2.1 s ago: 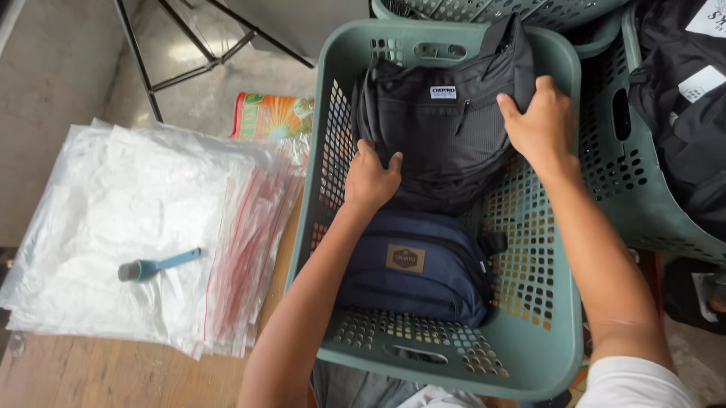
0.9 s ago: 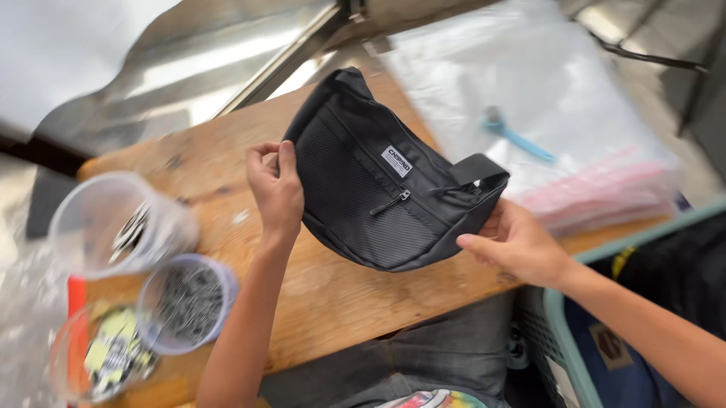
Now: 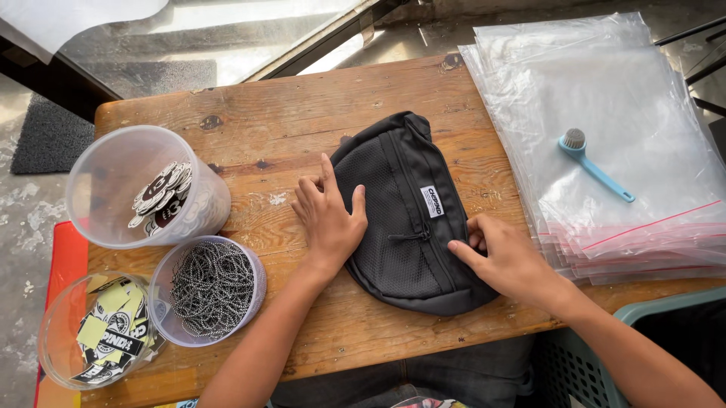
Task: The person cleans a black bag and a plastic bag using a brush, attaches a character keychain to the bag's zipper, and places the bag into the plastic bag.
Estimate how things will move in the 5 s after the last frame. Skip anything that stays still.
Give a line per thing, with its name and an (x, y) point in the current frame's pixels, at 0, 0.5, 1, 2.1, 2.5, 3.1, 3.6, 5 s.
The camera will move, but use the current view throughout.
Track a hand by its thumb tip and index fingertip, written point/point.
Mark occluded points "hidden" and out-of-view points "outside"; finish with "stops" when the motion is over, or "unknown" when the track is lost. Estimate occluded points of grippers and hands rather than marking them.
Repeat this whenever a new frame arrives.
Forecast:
black waist bag with white label: (406, 218) (413, 219) (424, 220) (424, 223) (424, 229) (426, 230) (427, 222) (431, 231)
small light blue brush: (591, 164) (591, 164) (579, 159) (560, 153) (475, 143) (460, 116) (400, 268) (470, 164)
left hand: (362, 197)/(324, 162) (365, 208)/(339, 165) (367, 202)/(362, 176) (363, 202)/(353, 180) (364, 203)/(350, 181) (367, 206)/(361, 186) (355, 202)/(363, 184) (412, 254)/(430, 228)
right hand: (457, 252)/(468, 245) (471, 232)/(471, 231) (583, 175)/(595, 174) (554, 176)/(561, 192) (494, 172)/(498, 157) (469, 136)/(463, 123) (416, 278)/(408, 275) (481, 183)/(476, 173)

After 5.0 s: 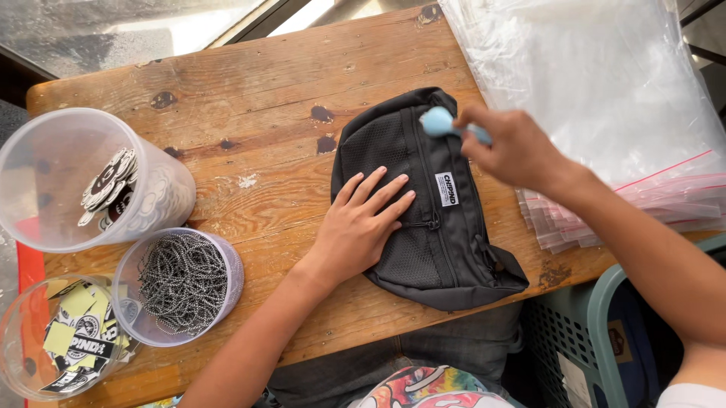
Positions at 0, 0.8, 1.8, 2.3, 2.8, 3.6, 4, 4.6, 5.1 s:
black waist bag with white label: (417, 204) (417, 202) (418, 198) (417, 206) (415, 203) (419, 214) (416, 204) (411, 194) (363, 146)
small light blue brush: (456, 128) (512, 166) (417, 199) (433, 102) (413, 259) (403, 94) (435, 273) (430, 183) (422, 177)
left hand: (399, 230)/(416, 201) (391, 230)/(419, 217) (366, 210)/(370, 176) (350, 201)/(356, 170) (335, 194)/(355, 165) (341, 195)/(348, 164) (343, 200)/(363, 167) (340, 204)/(358, 167) (334, 200)/(322, 176)
right hand: (469, 148)/(463, 138) (526, 189)/(519, 186) (432, 212)/(422, 202) (444, 121)/(440, 105) (432, 258)/(425, 264) (412, 114)/(410, 102) (451, 272)/(437, 270) (446, 199)/(435, 182) (428, 227)/(446, 183)

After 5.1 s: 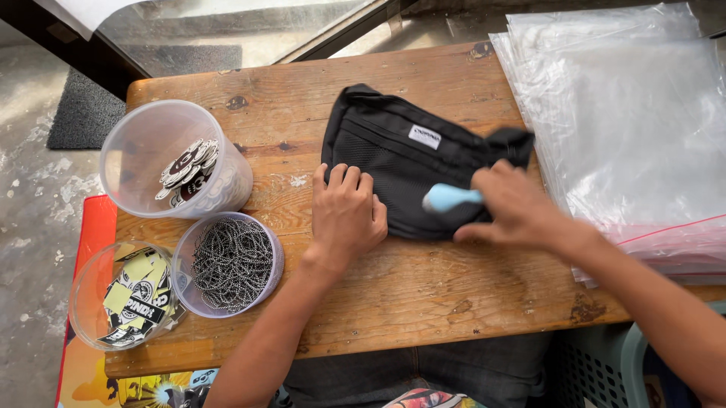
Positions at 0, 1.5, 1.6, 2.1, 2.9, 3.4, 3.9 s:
black waist bag with white label: (408, 161) (445, 155) (445, 155) (433, 154) (434, 183) (437, 181) (440, 178)
small light blue brush: (461, 197) (509, 217) (478, 252) (550, 216) (532, 223) (488, 301) (536, 148)
left hand: (375, 207)/(367, 184) (429, 224)/(413, 232) (431, 235)/(413, 232) (499, 213)/(482, 201) (506, 167)/(500, 185) (510, 170)/(506, 185) (437, 276)/(427, 240)
right hand: (460, 245)/(483, 205) (516, 234)/(522, 234) (487, 267)/(488, 266) (558, 226)/(553, 231) (547, 249)/(531, 240) (498, 316)/(492, 308) (509, 189)/(543, 182)

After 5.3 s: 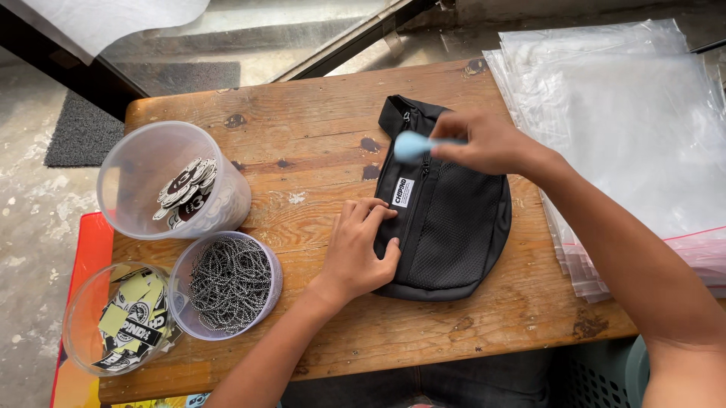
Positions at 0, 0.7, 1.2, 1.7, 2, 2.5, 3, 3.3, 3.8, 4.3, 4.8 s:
black waist bag with white label: (442, 206) (446, 209) (447, 215) (444, 209) (444, 214) (444, 214) (440, 204) (467, 152) (433, 216) stops
small light blue brush: (429, 145) (443, 256) (438, 147) (438, 270) (491, 227) (473, 285) (534, 259) (633, 141) (503, 146) (494, 179) (415, 125)
left hand: (394, 249)/(395, 224) (385, 247)/(400, 218) (385, 248)/(408, 219) (383, 247)/(406, 221) (383, 253)/(419, 224) (379, 252)/(415, 221) (374, 229)/(410, 209) (412, 246)/(388, 204) (395, 201)/(368, 179) (390, 218)/(372, 221) (377, 229)/(371, 225)
right hand: (434, 158)/(437, 155) (458, 273)/(448, 265) (446, 164)/(442, 152) (455, 290)/(446, 286) (502, 244)/(491, 235) (499, 320)/(486, 291) (506, 252)/(523, 254) (560, 165)/(604, 182) (497, 192)/(514, 182) (492, 204)/(517, 194) (422, 139)/(426, 132)

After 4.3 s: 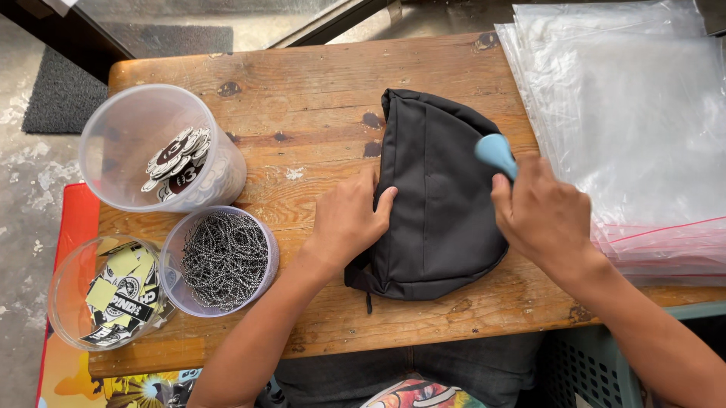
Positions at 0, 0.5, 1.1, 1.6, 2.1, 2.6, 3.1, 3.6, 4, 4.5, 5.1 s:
small light blue brush: (503, 160) (422, 100) (428, 213) (452, 153) (461, 110) (511, 279) (540, 169) (539, 121) (469, 220) (478, 290) (462, 122)
left hand: (392, 198)/(373, 200) (378, 208)/(373, 204) (379, 205)/(375, 197) (387, 212)/(385, 193) (428, 226)/(430, 195) (428, 224)/(430, 195) (424, 226)/(431, 196) (426, 229)/(434, 197) (421, 221)/(429, 187) (422, 220)/(430, 184) (407, 222)/(400, 176)
right hand: (499, 186)/(525, 177) (429, 115)/(434, 108) (446, 232)/(433, 212) (460, 175)/(457, 157) (474, 115)/(476, 121) (519, 291)/(517, 295) (544, 186)/(549, 174) (547, 143)/(542, 131) (473, 237)/(469, 223) (489, 301)/(474, 295) (472, 142)/(469, 129)

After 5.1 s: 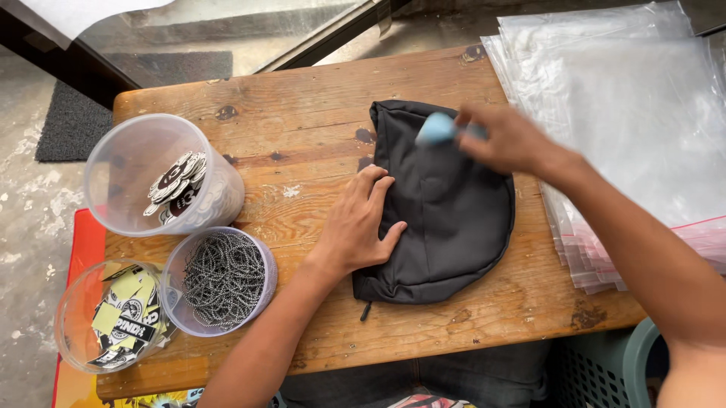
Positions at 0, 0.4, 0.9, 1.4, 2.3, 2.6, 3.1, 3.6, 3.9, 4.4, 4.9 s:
black waist bag with white label: (437, 204) (437, 202) (437, 192) (439, 197) (438, 196) (452, 198) (445, 180) (420, 210) (423, 211) (405, 227) (405, 227)
small light blue brush: (453, 131) (419, 109) (420, 282) (422, 99) (361, 170) (366, 170) (507, 89) (474, 126) (485, 65) (468, 88) (468, 88)
left hand: (403, 231)/(394, 187) (403, 228)/(392, 187) (372, 215)/(388, 186) (379, 216)/(390, 189) (338, 205)/(343, 192) (327, 208)/(335, 197) (310, 208)/(311, 202) (413, 233)/(417, 226) (415, 234)/(418, 228) (278, 278)/(280, 269) (119, 301)/(131, 298)
right hand: (463, 150)/(460, 138) (427, 123)/(423, 108) (438, 290)/(432, 286) (427, 112)/(427, 99) (368, 196)/(388, 178) (393, 190)/(397, 181) (465, 146)/(508, 129) (478, 147)/(489, 157) (495, 110)/(497, 93) (349, 170)/(353, 159) (271, 271)/(273, 258)

